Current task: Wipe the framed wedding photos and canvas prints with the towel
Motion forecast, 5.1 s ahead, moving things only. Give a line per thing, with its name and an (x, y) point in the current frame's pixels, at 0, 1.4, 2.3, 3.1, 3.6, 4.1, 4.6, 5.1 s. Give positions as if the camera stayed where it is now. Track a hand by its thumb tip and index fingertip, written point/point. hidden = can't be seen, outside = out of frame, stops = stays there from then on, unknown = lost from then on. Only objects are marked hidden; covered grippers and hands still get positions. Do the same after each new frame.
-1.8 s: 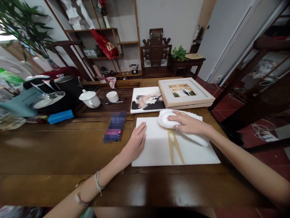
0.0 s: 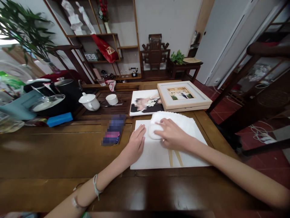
white towel: (170, 125) (163, 151) (163, 138) (171, 155) (168, 130) (174, 140) (206, 161) (190, 125)
right hand: (165, 139)/(157, 136) (162, 177)/(153, 174) (166, 158)/(153, 151) (147, 170)/(149, 163) (167, 146)/(156, 140) (186, 155)/(174, 156) (218, 181)/(198, 183) (191, 138)/(182, 136)

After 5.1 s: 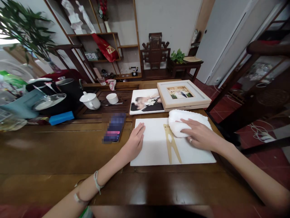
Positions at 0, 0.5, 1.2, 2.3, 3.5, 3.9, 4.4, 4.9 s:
white towel: (188, 123) (198, 147) (200, 157) (192, 133) (186, 127) (188, 126) (176, 123) (186, 129)
right hand: (190, 136)/(181, 133) (188, 150)/(182, 148) (181, 146)/(176, 144) (178, 120)/(177, 119) (179, 126)/(170, 123) (182, 124)/(174, 123) (170, 124)/(165, 127) (177, 124)/(173, 126)

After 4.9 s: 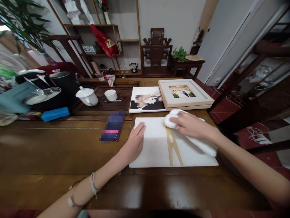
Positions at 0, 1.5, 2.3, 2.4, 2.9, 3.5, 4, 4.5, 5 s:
white towel: (189, 130) (168, 133) (168, 125) (168, 124) (167, 147) (167, 158) (172, 143) (178, 126) (205, 167)
right hand: (179, 124)/(175, 126) (163, 144)/(156, 140) (162, 134)/(155, 132) (162, 133)/(154, 130) (166, 170)/(155, 165) (164, 188)/(156, 180) (169, 166)/(160, 160) (175, 134)/(170, 133) (222, 189)/(205, 189)

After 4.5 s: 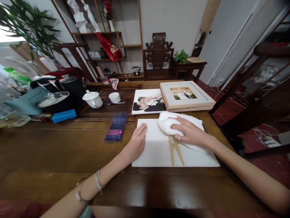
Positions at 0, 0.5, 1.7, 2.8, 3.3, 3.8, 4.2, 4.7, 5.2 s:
white towel: (179, 127) (205, 167) (191, 135) (214, 168) (191, 124) (186, 124) (181, 125) (168, 147) (166, 159)
right hand: (176, 135)/(171, 133) (222, 188)/(205, 188) (176, 124)/(176, 122) (224, 184)/(201, 184) (199, 133)/(184, 133) unknown

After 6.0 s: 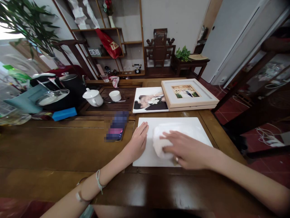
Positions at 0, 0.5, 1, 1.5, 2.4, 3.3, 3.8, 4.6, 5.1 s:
white towel: (174, 139) (176, 136) (162, 124) (189, 130) (202, 129) (194, 125) (211, 161) (202, 137) (197, 126)
right hand: (175, 156)/(165, 155) (176, 139)/(169, 140) (154, 120)/(149, 120) (181, 127)/(174, 128) (198, 131)/(190, 127) (196, 135)/(188, 135) (236, 178)/(214, 177) unknown

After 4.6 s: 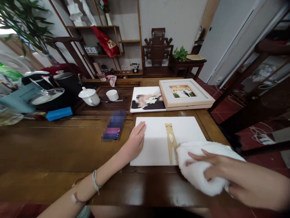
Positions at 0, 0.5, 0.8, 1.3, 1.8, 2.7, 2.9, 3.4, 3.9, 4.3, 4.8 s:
white towel: (198, 136) (194, 125) (208, 159) (187, 139) (178, 125) (168, 147) (170, 159) (188, 165) (178, 136) (186, 155) (152, 122)

